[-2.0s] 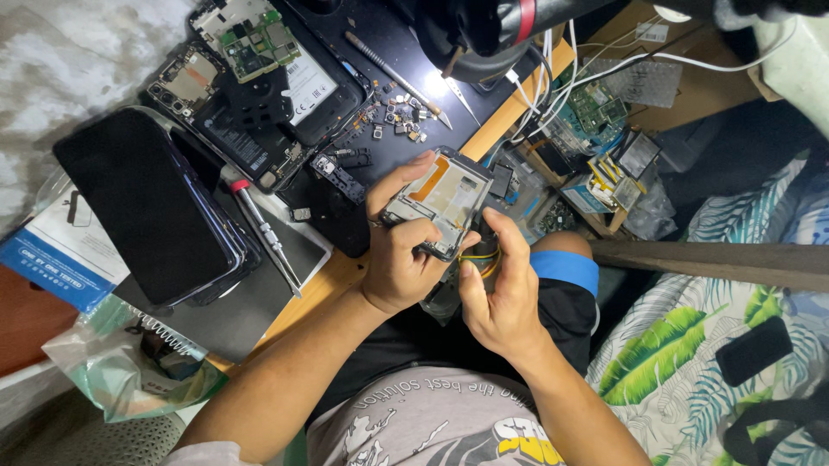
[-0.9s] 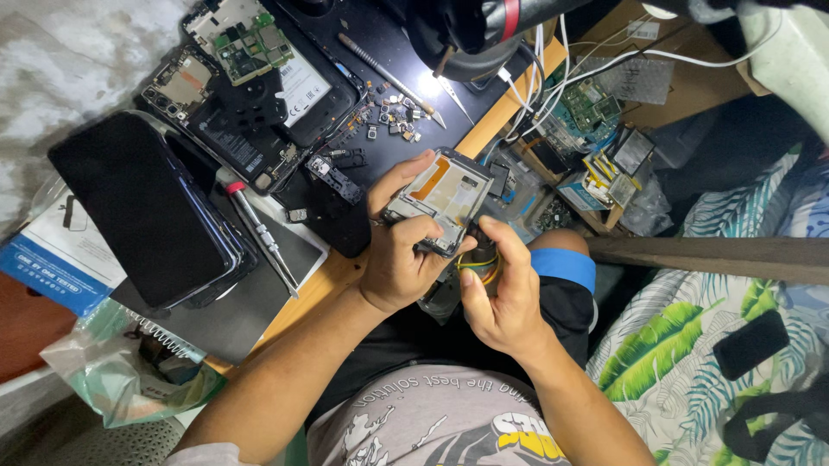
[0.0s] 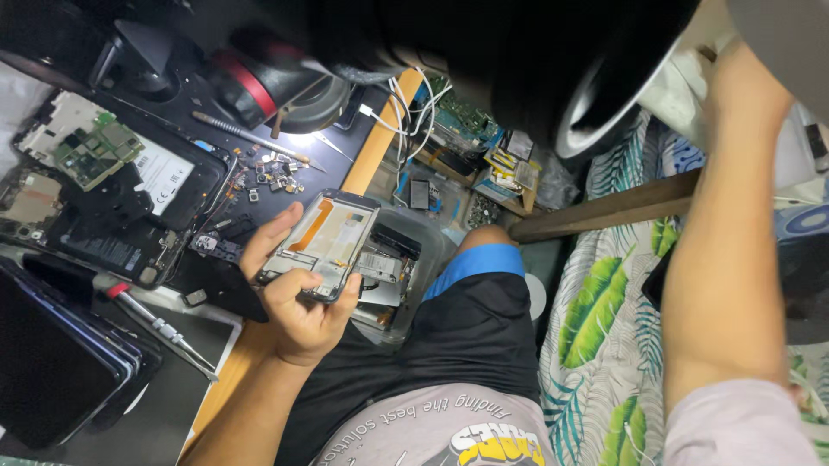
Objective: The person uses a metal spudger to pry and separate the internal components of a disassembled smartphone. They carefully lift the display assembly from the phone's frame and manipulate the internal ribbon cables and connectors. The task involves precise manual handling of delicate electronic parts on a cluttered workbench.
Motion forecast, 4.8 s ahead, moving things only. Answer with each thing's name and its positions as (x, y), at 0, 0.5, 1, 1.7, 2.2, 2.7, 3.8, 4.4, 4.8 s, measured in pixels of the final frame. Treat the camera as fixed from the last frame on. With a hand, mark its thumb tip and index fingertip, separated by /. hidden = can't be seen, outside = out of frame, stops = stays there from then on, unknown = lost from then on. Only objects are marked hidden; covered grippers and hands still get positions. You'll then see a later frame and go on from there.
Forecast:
phone frame with orange ribbon cable: (320, 243) (328, 243) (311, 253) stops
flat metal spudger with holes: (329, 144) (329, 144) (329, 144) (285, 105) (291, 117) (292, 118) (284, 118) (298, 123) (298, 122)

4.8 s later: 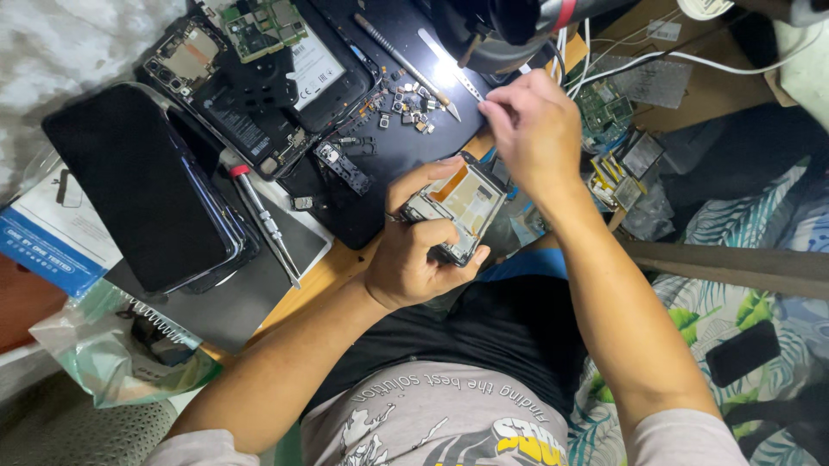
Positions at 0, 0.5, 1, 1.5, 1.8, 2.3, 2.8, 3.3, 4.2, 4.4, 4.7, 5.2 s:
phone frame with orange ribbon cable: (455, 207) (454, 208) (453, 208) (454, 210) (458, 210) (485, 221) (475, 215) (475, 211) (481, 219) stops
flat metal spudger with holes: (459, 75) (460, 78) (458, 81) (467, 90) (492, 106) (574, 239) (595, 273) (576, 274) (572, 273) (571, 275) (569, 279) (565, 280)
left hand: (489, 250)/(454, 227) (488, 248)/(455, 227) (487, 248)/(453, 226) (488, 250)/(456, 227) (488, 250)/(454, 229) (467, 232)/(450, 190) (460, 211)/(451, 168) (484, 244)/(450, 145) (492, 259)/(472, 157) stops
right hand: (486, 106)/(495, 101) (489, 112)/(495, 115) (496, 119)/(500, 126) (491, 129)/(500, 123) (515, 136)/(515, 130) (611, 227)/(618, 225) (541, 253)/(552, 247) (532, 248)/(548, 245) (524, 242)/(532, 244) (524, 243)/(532, 243) (518, 241)/(530, 243) (514, 241)/(526, 241)

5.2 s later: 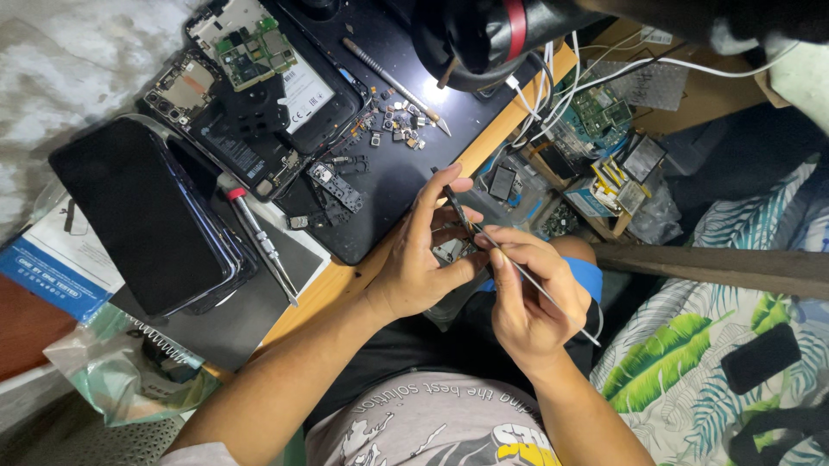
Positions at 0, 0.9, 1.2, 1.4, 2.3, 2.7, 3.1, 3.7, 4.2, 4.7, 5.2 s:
phone frame with orange ribbon cable: (469, 227) (472, 238) (474, 242) (476, 244) (475, 246) (477, 248) (479, 250) (477, 247) (479, 242) stops
flat metal spudger with holes: (538, 286) (560, 242) (560, 232) (560, 228) (560, 243) (561, 229) (559, 229) (559, 250) (546, 277) stops
left hand: (485, 262)/(457, 168) (484, 259)/(462, 162) (484, 260)/(470, 162) (486, 262)/(476, 164) stops
right hand: (497, 248)/(508, 247) (520, 230)/(519, 224) (526, 224)/(524, 218) (528, 222)/(526, 217) (522, 232)/(522, 225) (531, 223)/(526, 220) (530, 224)/(526, 221) (523, 242)/(523, 235) (507, 249)/(512, 244) (506, 242)/(510, 240) (508, 242)/(514, 239)

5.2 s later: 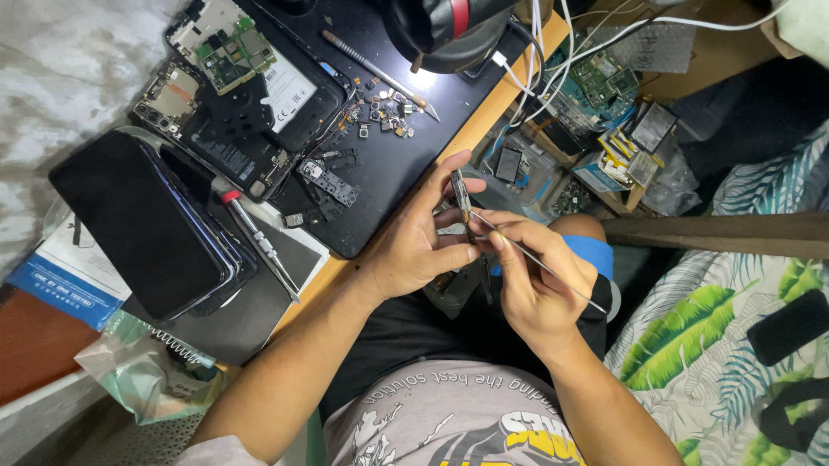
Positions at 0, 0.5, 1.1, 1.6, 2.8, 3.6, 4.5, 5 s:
phone frame with orange ribbon cable: (469, 230) (467, 230) (467, 227) (468, 226) (470, 221) (474, 216) (471, 225) (477, 249)
flat metal spudger with holes: (538, 261) (528, 272) (530, 251) (555, 248) (553, 267) (543, 285) (551, 269) (567, 216)
left hand: (474, 254)/(465, 156) (476, 252)/(463, 158) (475, 255)/(464, 165) (477, 259)/(473, 167) (473, 264)/(478, 170) (470, 259)/(480, 176) (473, 258)/(489, 192) (475, 276)/(481, 170)
right hand: (497, 232)/(502, 229) (495, 233)/(497, 231) (500, 231)/(494, 229) (510, 236)/(506, 229) (505, 249)/(501, 245) (497, 255)/(503, 254) (512, 260)/(511, 256) (520, 226)/(521, 221)

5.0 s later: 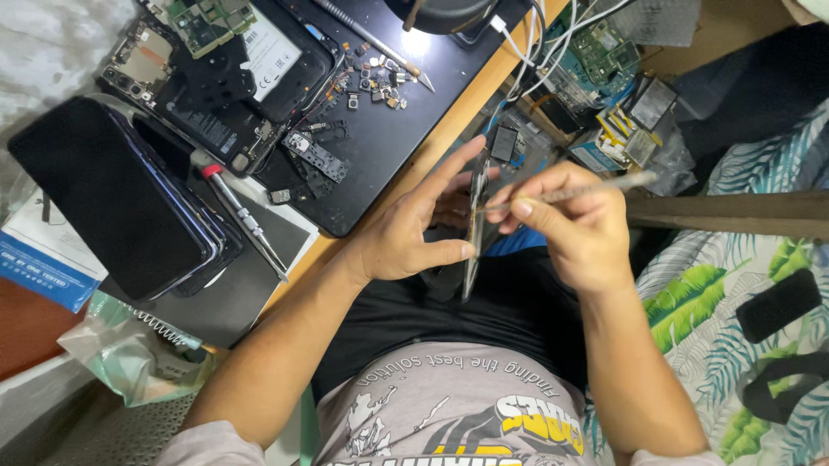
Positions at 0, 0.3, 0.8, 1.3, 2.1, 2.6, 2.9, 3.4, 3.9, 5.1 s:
phone frame with orange ribbon cable: (475, 227) (466, 234) (444, 225) (439, 222) (441, 227) (442, 228) (440, 227) (461, 208) (461, 203) (467, 202)
flat metal spudger with holes: (570, 193) (568, 157) (563, 136) (564, 147) (560, 155) (562, 160) (559, 161) (581, 188) (549, 207) (552, 195)
tiny orange flex cable: hidden hidden hidden hidden hidden hidden hidden (482, 180) (482, 180) (494, 205)
left hand: (473, 255)/(481, 142) (466, 247)/(492, 160) (445, 204)/(483, 170) (442, 201)/(481, 172) (448, 205)/(486, 176) (448, 204)/(487, 176) (447, 204)/(487, 176) (467, 225)/(469, 142) (470, 231)/(458, 131) (476, 237)/(460, 130)
right hand: (521, 203)/(521, 198) (518, 184)/(520, 176) (516, 157)/(517, 151) (522, 159)/(520, 155) (524, 167)/(521, 166) (524, 168)/(521, 167) (524, 168)/(523, 166) (545, 180)/(529, 174) (488, 205)/(492, 178) (498, 210)/(504, 202)

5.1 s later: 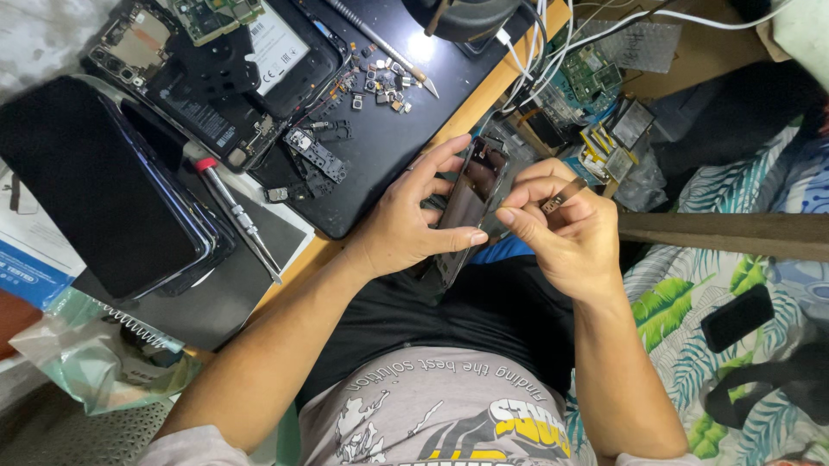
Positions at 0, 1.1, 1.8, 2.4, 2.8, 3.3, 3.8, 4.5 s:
phone frame with orange ribbon cable: (471, 207) (463, 214) (454, 232) (453, 234) (451, 216) (451, 210) (415, 189) (403, 194)
flat metal spudger with holes: (554, 202) hidden (461, 91) (519, 160) (549, 197) (528, 178) (491, 210) (490, 208)
tiny orange flex cable: (496, 211) (512, 201) (467, 126) (429, 62) stops
left hand: (480, 241)/(465, 137) (468, 223)/(466, 149) (471, 227)/(470, 199) (469, 219)/(476, 195) (444, 187)/(480, 173) (417, 242)/(418, 200) (396, 242)/(390, 203) (410, 244)/(397, 238)
right hand: (501, 215)/(509, 207) (524, 199)/(536, 199) (438, 66)/(432, 55) (467, 79)/(472, 73) (518, 193)/(515, 193) (481, 193)/(484, 198) (455, 218)/(452, 212) (456, 228)/(451, 217)

